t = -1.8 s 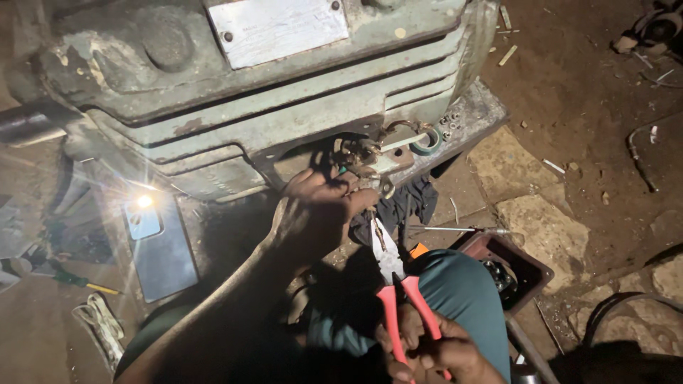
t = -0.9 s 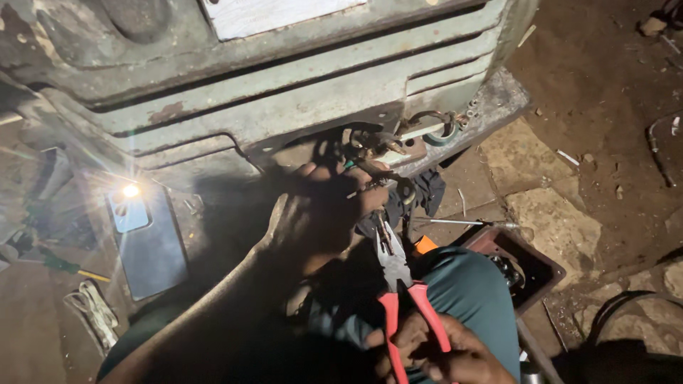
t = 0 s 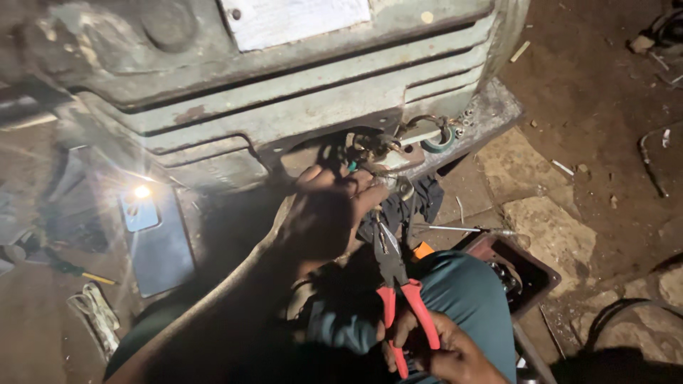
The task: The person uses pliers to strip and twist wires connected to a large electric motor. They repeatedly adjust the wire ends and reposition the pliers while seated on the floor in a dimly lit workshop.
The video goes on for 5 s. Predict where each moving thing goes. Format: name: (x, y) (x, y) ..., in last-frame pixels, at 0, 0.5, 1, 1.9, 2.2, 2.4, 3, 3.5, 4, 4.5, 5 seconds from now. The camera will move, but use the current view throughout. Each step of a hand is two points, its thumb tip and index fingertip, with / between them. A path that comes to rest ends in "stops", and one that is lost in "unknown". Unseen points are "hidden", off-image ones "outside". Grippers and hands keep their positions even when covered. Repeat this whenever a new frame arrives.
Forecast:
red-handled pliers: (397, 284) (468, 303) (502, 296) (474, 246) (474, 268) (464, 280) (481, 248) (462, 269) (511, 266) (495, 250) (502, 304)
motor lead wire with green tape: (374, 207) (395, 208) (388, 210) (405, 205) (411, 206) (408, 204) (414, 201) (417, 205) (419, 207) (420, 202) (412, 207)
left hand: (362, 208)/(386, 190) (373, 198)/(389, 194) (378, 210)/(393, 204) (383, 196)/(395, 204) (385, 202)/(398, 205) (381, 202)/(400, 206) (390, 201)/(403, 202) (388, 204)/(405, 203) (393, 210)/(409, 206) (395, 202)/(407, 204) (390, 203)/(400, 200)
right hand: (432, 370)/(400, 341) (501, 333)/(448, 305) (518, 370)/(499, 307) (521, 305)/(502, 250) (510, 333)/(496, 294) (516, 362)/(485, 329) (526, 303)/(503, 249) (513, 357)/(493, 319) (550, 333)/(525, 281) (540, 303)/(518, 254) (531, 363)/(505, 329)

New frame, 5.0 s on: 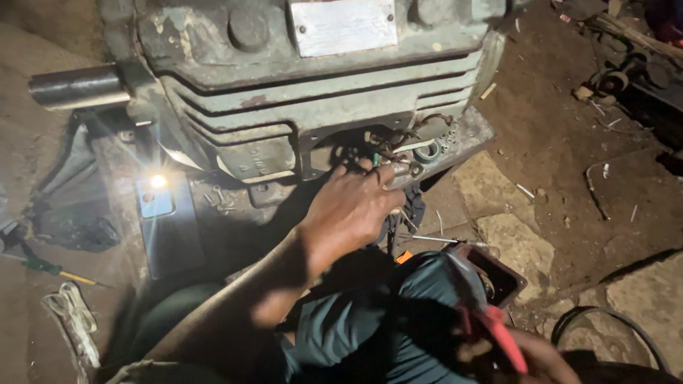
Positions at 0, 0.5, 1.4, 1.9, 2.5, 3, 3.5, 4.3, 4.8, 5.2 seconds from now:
red-handled pliers: (477, 308) (488, 275) (435, 268) (402, 255) (405, 237) (420, 228) (477, 160) (477, 160) (536, 216) (466, 233)
motor lead wire with green tape: (402, 213) (397, 213) (392, 206) (403, 203) (404, 200) (410, 196) (412, 198) (397, 202) (394, 198) (395, 195)
left hand: (383, 209)/(392, 207) (382, 209)/(388, 202) (388, 210)/(396, 200) (393, 201)/(386, 198) (393, 201)/(396, 198) (407, 193)/(410, 191) (405, 200)/(402, 193) (376, 204)/(390, 197) (365, 191)/(383, 183) (361, 192)/(379, 184)
right hand: (503, 361)/(480, 332) (454, 318)/(469, 280) (415, 287)/(418, 272) (393, 310)/(392, 264) (386, 282)/(414, 244) (411, 265)/(417, 239) (484, 190)/(501, 158) (498, 181)/(453, 157) (530, 266)/(521, 221) (494, 284)/(479, 236)

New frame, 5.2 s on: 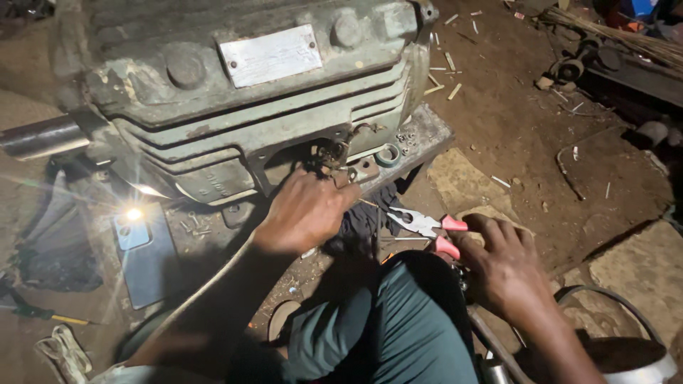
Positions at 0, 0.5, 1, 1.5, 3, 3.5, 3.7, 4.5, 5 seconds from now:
red-handled pliers: (439, 229) (433, 223) (433, 262) (442, 235) (459, 251) (439, 230) (443, 237) (363, 300) (368, 289)
motor lead wire with green tape: (365, 202) (372, 201) (377, 206) (378, 206) (379, 204) (377, 202) (383, 201) (362, 208) (309, 189)
left hand: (332, 202)/(349, 192) (347, 202)/(360, 192) (350, 207)/(358, 204) (349, 206)/(361, 200) (349, 203)/(369, 196) (350, 203)/(365, 198) (349, 204)/(372, 197) (352, 208)/(352, 196) (311, 202)/(306, 183)
right hand: (471, 275)/(451, 231) (456, 258)/(452, 233) (492, 328)/(442, 299) (474, 265)/(454, 235) (486, 294)/(463, 255) (460, 267)/(453, 233) (464, 271)/(458, 243) (411, 350)/(389, 353) (390, 353)/(377, 350)

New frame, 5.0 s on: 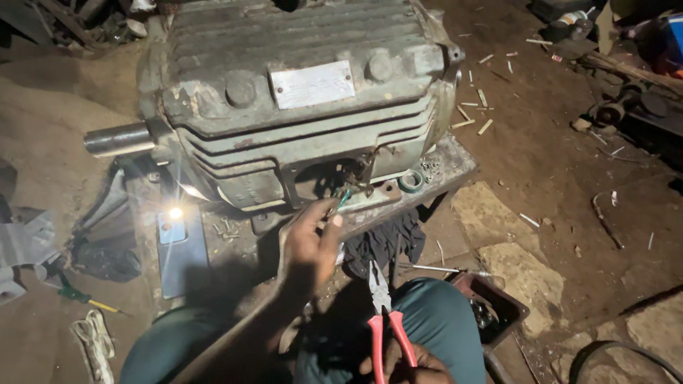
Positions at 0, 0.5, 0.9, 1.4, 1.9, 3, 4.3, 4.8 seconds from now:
red-handled pliers: (384, 315) (382, 316) (387, 313) (381, 314) (378, 312) (377, 305) (391, 291) (418, 210)
motor lead wire with green tape: (336, 208) (354, 216) (351, 225) (341, 216) (349, 217) (333, 206) hidden hidden
left hand: (338, 221)/(335, 202) (353, 200)/(358, 211) (361, 215)/(364, 229) (340, 189)/(347, 184) (342, 190)/(341, 193) (342, 177)/(344, 178) (348, 211)/(343, 213) (361, 208)/(363, 209)
right hand: outside/(388, 379) (405, 380)/(387, 376) (412, 380)/(392, 369) outside/(386, 373) outside/(383, 371) (400, 375)/(378, 360) (387, 352)/(384, 345) (389, 236)/(393, 229)

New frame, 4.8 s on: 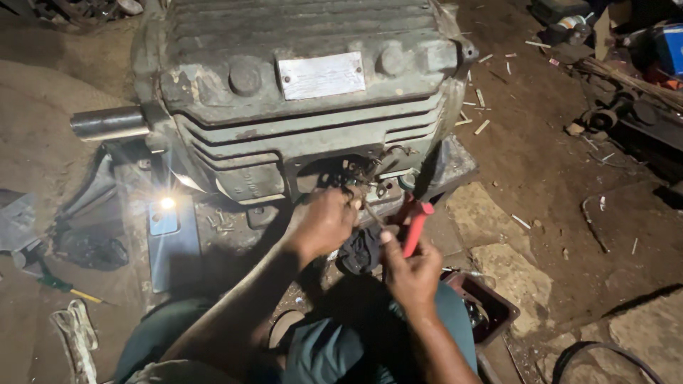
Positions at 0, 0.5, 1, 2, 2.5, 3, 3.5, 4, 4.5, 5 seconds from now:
red-handled pliers: (416, 208) (440, 197) (434, 202) (420, 208) (418, 209) (416, 207) (421, 202) (419, 204) (415, 200) (406, 267)
left hand: (358, 204)/(360, 204) (366, 205)/(358, 221) (345, 193)/(349, 185) (373, 212)/(377, 219) (369, 200)/(377, 212) (342, 198)/(335, 196) (346, 199)/(340, 195) (359, 195)/(363, 200) (352, 203)/(341, 210) (352, 200)/(344, 198)
right hand: (386, 233)/(390, 226) (407, 224)/(407, 219) (398, 229)/(399, 222) (387, 240)/(387, 233) (385, 243)/(385, 239) (384, 241)/(383, 235) (388, 234)/(388, 229) (389, 237)/(388, 235) (394, 234)/(393, 230) (387, 309)/(400, 277)

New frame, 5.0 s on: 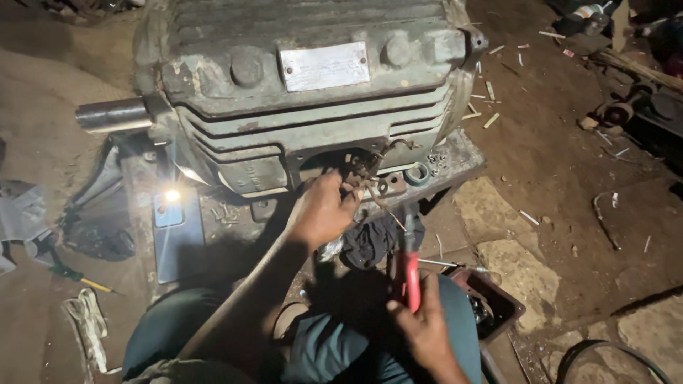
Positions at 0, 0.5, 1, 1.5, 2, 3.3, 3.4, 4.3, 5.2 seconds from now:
red-handled pliers: (411, 261) (396, 264) (371, 268) (370, 253) (366, 242) (360, 217) (360, 216) (408, 288) (419, 228)
left hand: (358, 194)/(350, 192) (333, 186)/(333, 174) (357, 191)/(346, 185) (355, 190)/(345, 185) (345, 184)/(344, 175) (341, 180)/(335, 179) (348, 187)/(340, 185) (342, 183)/(342, 167) (373, 206)/(371, 198)
right hand: (392, 303)/(405, 272) (372, 306)/(381, 271) (377, 327)/(366, 305) (382, 314)/(360, 276) (375, 305)/(361, 256) (366, 270)/(352, 242) (367, 269)/(351, 242) (392, 318)/(401, 288) (441, 275)/(419, 232)

